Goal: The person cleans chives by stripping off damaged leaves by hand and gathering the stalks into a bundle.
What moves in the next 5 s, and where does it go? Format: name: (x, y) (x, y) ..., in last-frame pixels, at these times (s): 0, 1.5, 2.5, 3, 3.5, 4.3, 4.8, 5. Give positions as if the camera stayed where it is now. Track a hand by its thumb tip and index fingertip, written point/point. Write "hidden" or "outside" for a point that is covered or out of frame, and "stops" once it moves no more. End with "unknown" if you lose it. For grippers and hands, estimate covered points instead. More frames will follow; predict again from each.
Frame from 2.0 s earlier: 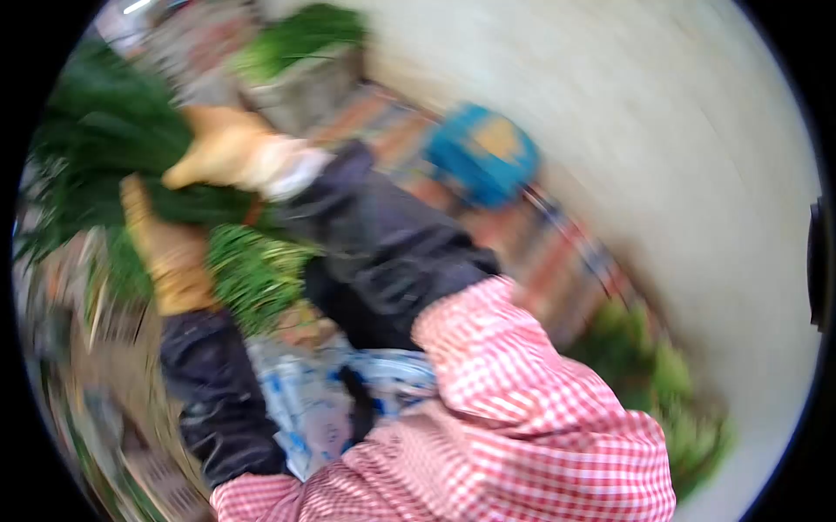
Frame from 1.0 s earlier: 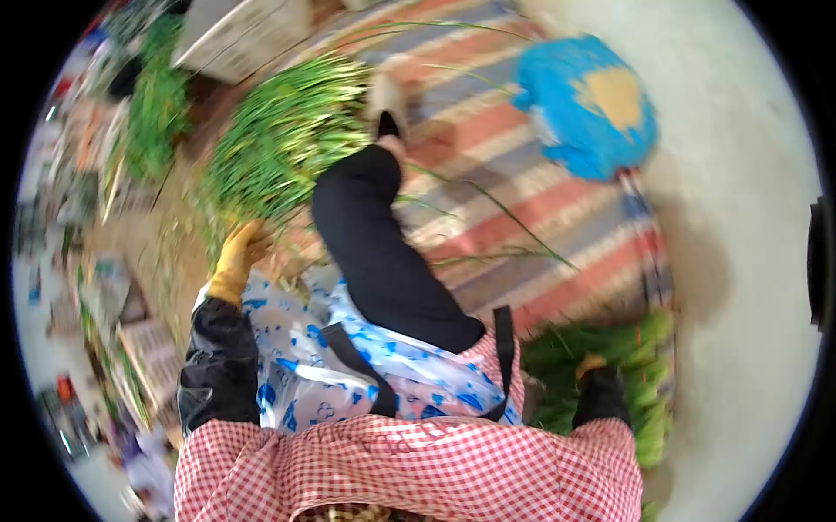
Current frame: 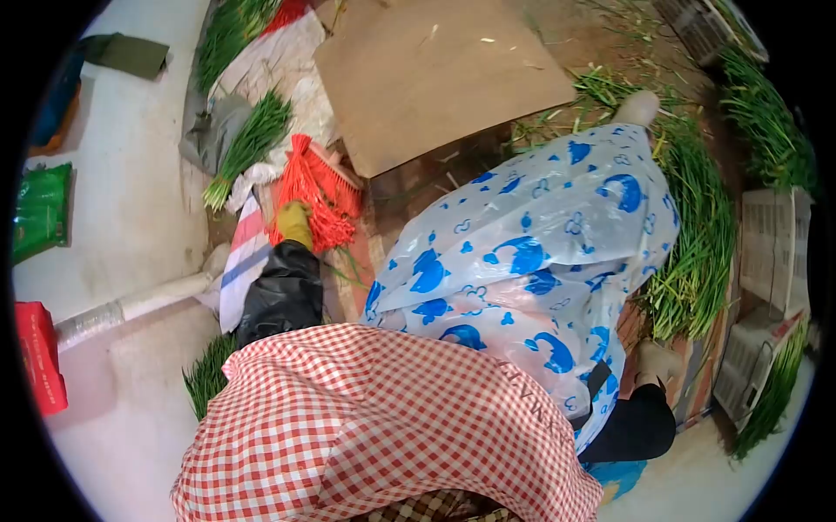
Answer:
untied bunch of chives: hidden hidden hidden hidden (697, 280) (674, 239) (685, 285) (677, 225)
left hand: (293, 201)/(298, 201) (281, 177)/(279, 179) (525, 72)/(543, 72) (696, 78)/(699, 71) (675, 281)/(672, 283) (662, 255)/(661, 259) (680, 282)/(672, 265) (670, 234)/(659, 219)
right hand: (563, 364)/(570, 357) (555, 354)/(559, 357) (605, 442)/(601, 450) (711, 355)/(699, 364) (675, 295)/(668, 296) (621, 349)/(623, 355) (679, 299)/(680, 293) (683, 360)/(682, 361)

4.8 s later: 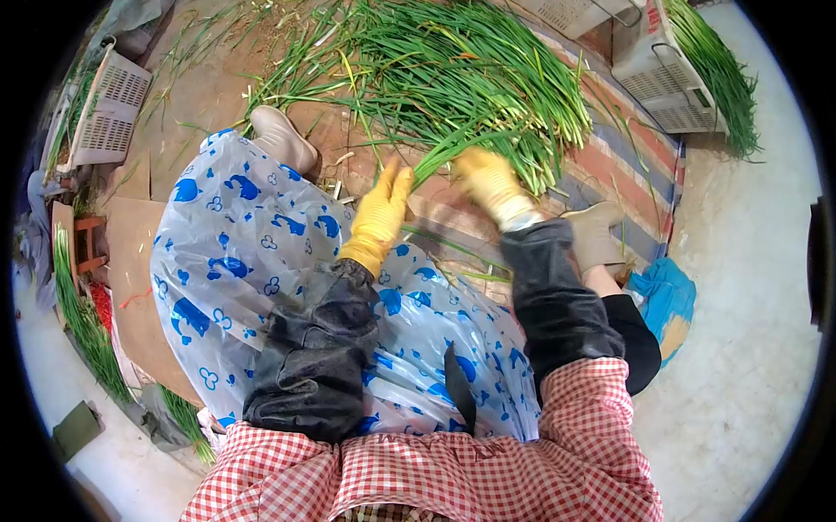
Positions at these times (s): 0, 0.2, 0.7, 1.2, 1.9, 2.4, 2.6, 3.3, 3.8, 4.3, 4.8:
untied bunch of chives: (438, 157) (351, 136) (367, 162) (361, 140) (351, 137) (357, 171) (358, 172) (374, 169) (367, 173) (364, 177) (358, 178)
left hand: (409, 178)/(397, 167) (345, 160)/(334, 159) (385, 197)/(393, 202) (378, 169)/(375, 182) (365, 169)/(361, 170) (375, 181)/(391, 175) (381, 193)/(395, 190) (393, 196)/(403, 195) (398, 199)/(401, 199) (392, 196)/(399, 193) (380, 208)/(392, 203)
right hand: (458, 171)/(453, 163) (572, 183)/(576, 181) (465, 174)/(472, 176) (427, 235)/(437, 237) (402, 254)/(410, 254) (446, 199)/(455, 207) (446, 194)/(461, 197) (413, 218)/(413, 222) (405, 212)/(405, 214) (481, 226)/(461, 232) (419, 209)/(418, 218)

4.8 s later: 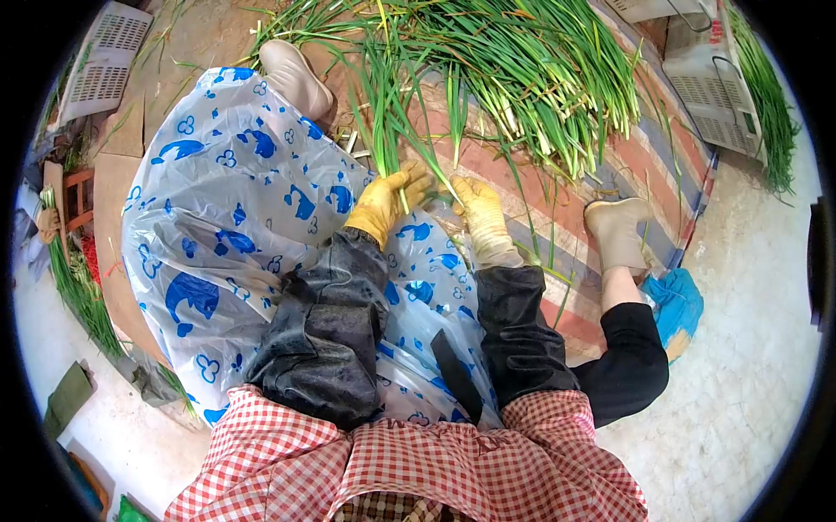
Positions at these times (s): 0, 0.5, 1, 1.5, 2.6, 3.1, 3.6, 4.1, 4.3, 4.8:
untied bunch of chives: (385, 133) (399, 135) (337, 85) (379, 127) (411, 116) (362, 120) (426, 126) (414, 128) (413, 126) (375, 101)
left hand: (407, 169)/(420, 164) (431, 171)/(437, 173) (371, 117)/(378, 111) (407, 149)/(403, 162) (433, 152)/(440, 163) (398, 148)/(407, 147) (448, 153)/(453, 165) (431, 152)/(443, 158) (433, 156)/(442, 161) (400, 119)/(418, 121)
right hand: (453, 178)/(451, 188) (439, 185)/(435, 191) (469, 228)/(481, 228) (450, 146)/(457, 153) (430, 175)/(421, 197) (497, 125)/(508, 130) (444, 224)/(457, 227) (442, 179)/(432, 185) (448, 174)/(437, 177) (500, 229)/(503, 229)

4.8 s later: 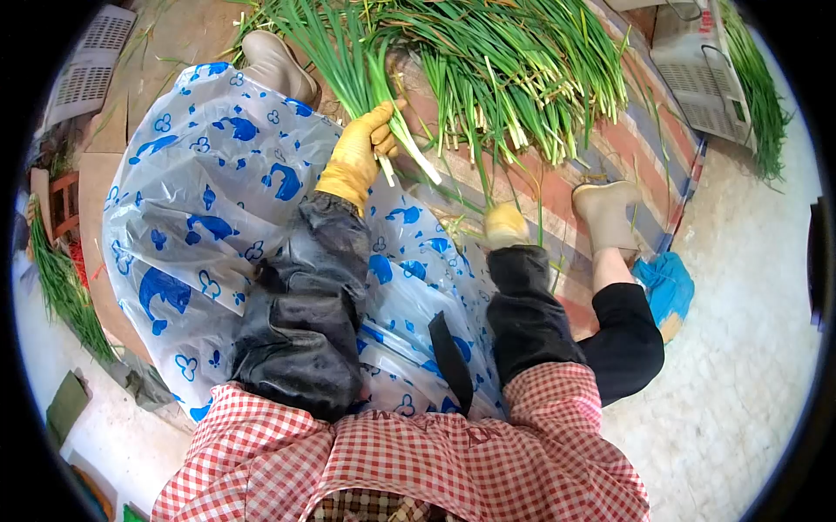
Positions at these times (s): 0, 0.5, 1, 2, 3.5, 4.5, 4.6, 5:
untied bunch of chives: (359, 85) (388, 105) (308, 22) (310, 52) (371, 105) (355, 112) (372, 105) (303, 57)
left hand: (385, 102)/(404, 104) (406, 134)/(416, 148) (350, 32)/(375, 32) (358, 75)/(360, 75) (396, 134)/(399, 140) (386, 141)/(392, 142) (394, 131)/(404, 132) (344, 75)/(348, 72)
right hand: (488, 214)/(491, 214) (434, 155)/(416, 173) (436, 218)/(446, 211) (445, 146)/(452, 145) (448, 233)/(458, 229) (492, 89)/(476, 91) (420, 120)/(411, 123) (395, 167)/(408, 188)

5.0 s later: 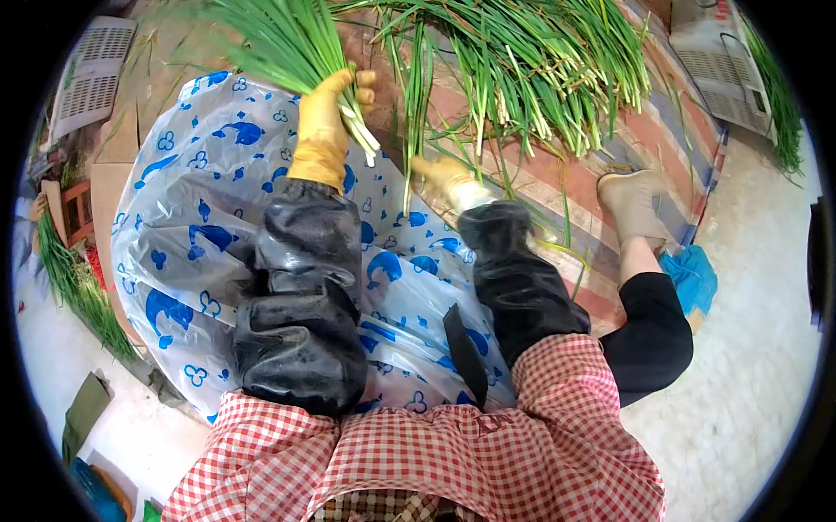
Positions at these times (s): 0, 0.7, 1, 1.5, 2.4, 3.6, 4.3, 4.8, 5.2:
untied bunch of chives: (303, 55) (376, 90) (351, 75) (366, 81) (364, 95) (393, 133) (380, 110) (355, 131) (367, 134)
left hand: (347, 71)/(353, 67) (399, 122)/(404, 126) (382, 98)/(395, 99) (397, 121)/(406, 121) (401, 130)/(411, 132) (412, 189)/(422, 195) (431, 160)/(438, 153) (400, 173)/(411, 169) (413, 178)/(421, 175)
right hand: (410, 162)/(424, 183) (414, 165)/(417, 179) (469, 215)/(481, 216) (417, 131)/(407, 140) (435, 154)/(431, 176) (424, 167)/(423, 156) (502, 201)/(486, 195) (461, 191)/(441, 203) (442, 203)/(447, 206)

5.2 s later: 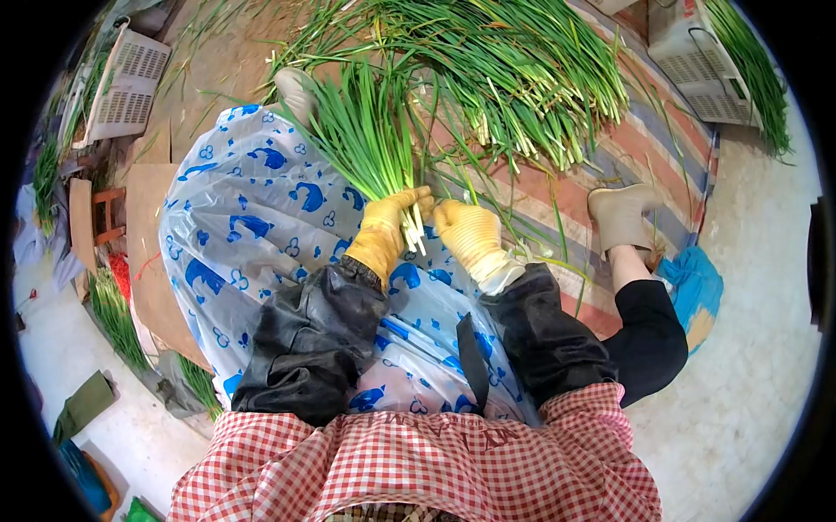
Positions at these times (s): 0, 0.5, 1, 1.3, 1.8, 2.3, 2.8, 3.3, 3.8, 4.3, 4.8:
untied bunch of chives: (376, 154) (388, 154) (348, 180) (381, 135) (399, 293) (462, 212) hidden (359, 359) (306, 414) (138, 378) (154, 283)
single red string: (149, 262) (149, 262) (149, 262) (149, 262) (149, 262) (149, 262) (149, 262) (149, 262) (149, 262) (149, 278) (166, 285)
left hand: (414, 190)/(422, 188) (416, 209)/(415, 196) (379, 233)/(381, 221) (340, 228)/(355, 204) (315, 224)/(333, 208) (313, 185)/(322, 134) unknown
right hand: (439, 210)/(445, 215) (419, 177)/(426, 175) (568, 185)/(575, 189) (648, 152)/(658, 140) (379, 329)/(346, 285) (423, 218)/(411, 174) unknown

